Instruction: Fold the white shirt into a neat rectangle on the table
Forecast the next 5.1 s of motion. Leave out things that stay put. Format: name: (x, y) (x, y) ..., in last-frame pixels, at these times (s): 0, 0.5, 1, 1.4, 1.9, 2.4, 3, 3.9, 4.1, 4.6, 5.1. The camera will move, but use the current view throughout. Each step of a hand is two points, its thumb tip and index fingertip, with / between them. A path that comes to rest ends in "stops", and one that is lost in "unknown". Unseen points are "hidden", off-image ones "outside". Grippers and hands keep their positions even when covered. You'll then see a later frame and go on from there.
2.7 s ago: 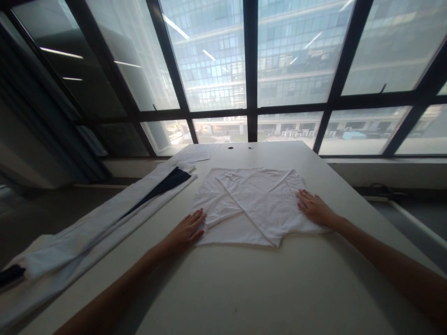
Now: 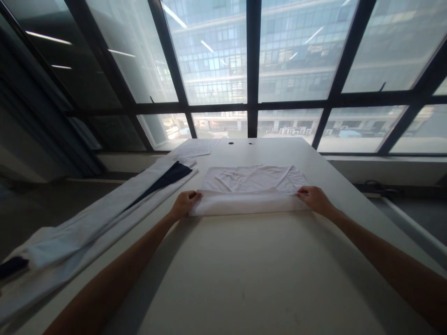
white shirt: (251, 190) (252, 189) (253, 190) (254, 191) (254, 190) (254, 188) (255, 190) (257, 189) (255, 190) (256, 190) (258, 200)
left hand: (203, 194)/(198, 201) (202, 196)/(200, 200) (201, 196)/(199, 200) (201, 194)/(198, 197) (212, 193)/(214, 182) (260, 210)/(264, 197) (213, 206)/(213, 196) (204, 209)/(207, 201) (205, 204)/(207, 196) (219, 214)/(220, 200) (216, 237)/(221, 217)
right hand: (297, 192)/(296, 194) (298, 195)/(299, 197) (300, 194)/(299, 192) (316, 193)/(315, 194) (312, 183)/(308, 180) (260, 205)/(258, 194) (263, 206)/(261, 194) (321, 190)/(320, 176) (331, 183)/(333, 170) (288, 204)/(280, 193) (298, 218)/(289, 205)

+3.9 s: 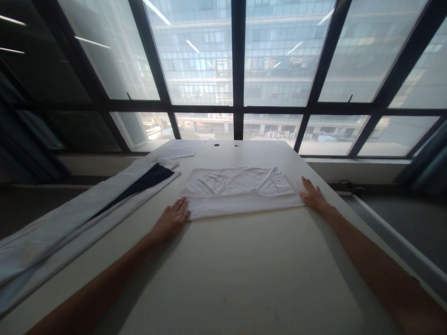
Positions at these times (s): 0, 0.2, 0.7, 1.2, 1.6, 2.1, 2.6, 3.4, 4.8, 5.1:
white shirt: (242, 192) (240, 192) (241, 193) (242, 203) (243, 205) (245, 205) (242, 207) (243, 209) (242, 213) (241, 214)
left hand: (186, 214)/(190, 206) (187, 209)/(190, 200) (202, 218)/(204, 204) (198, 244)/(204, 222) (221, 231)/(229, 214) (215, 230)/(218, 213) (178, 224)/(175, 212) (202, 180)/(200, 179) (190, 214)/(195, 215) (187, 216)/(191, 217)
right hand: (300, 190)/(300, 178) (309, 184)/(311, 172) (271, 205)/(264, 195) (280, 219)/(272, 206) (254, 225)/(246, 210) (256, 216)/(252, 202) (261, 206)/(258, 194) (265, 178)/(264, 177) (280, 190)/(276, 193) (281, 192)/(276, 194)

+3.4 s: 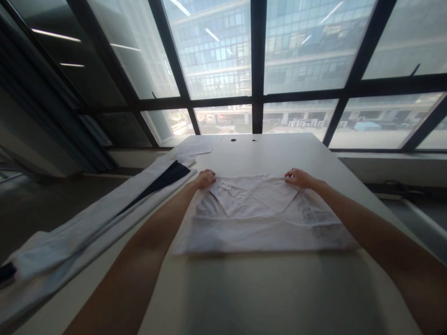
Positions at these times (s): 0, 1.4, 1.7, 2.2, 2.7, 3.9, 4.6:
left hand: (217, 179)/(215, 177) (201, 217)/(207, 218) (199, 219)/(203, 220) (226, 211)/(228, 198) (229, 201)/(229, 191) (262, 205)/(266, 197) (280, 214)/(284, 213)
right hand: (286, 180)/(285, 178) (304, 196)/(299, 199) (304, 198)/(299, 200) (305, 199)/(298, 201) (292, 188)/(284, 186) (310, 187)/(310, 181) (309, 189)/(306, 182)

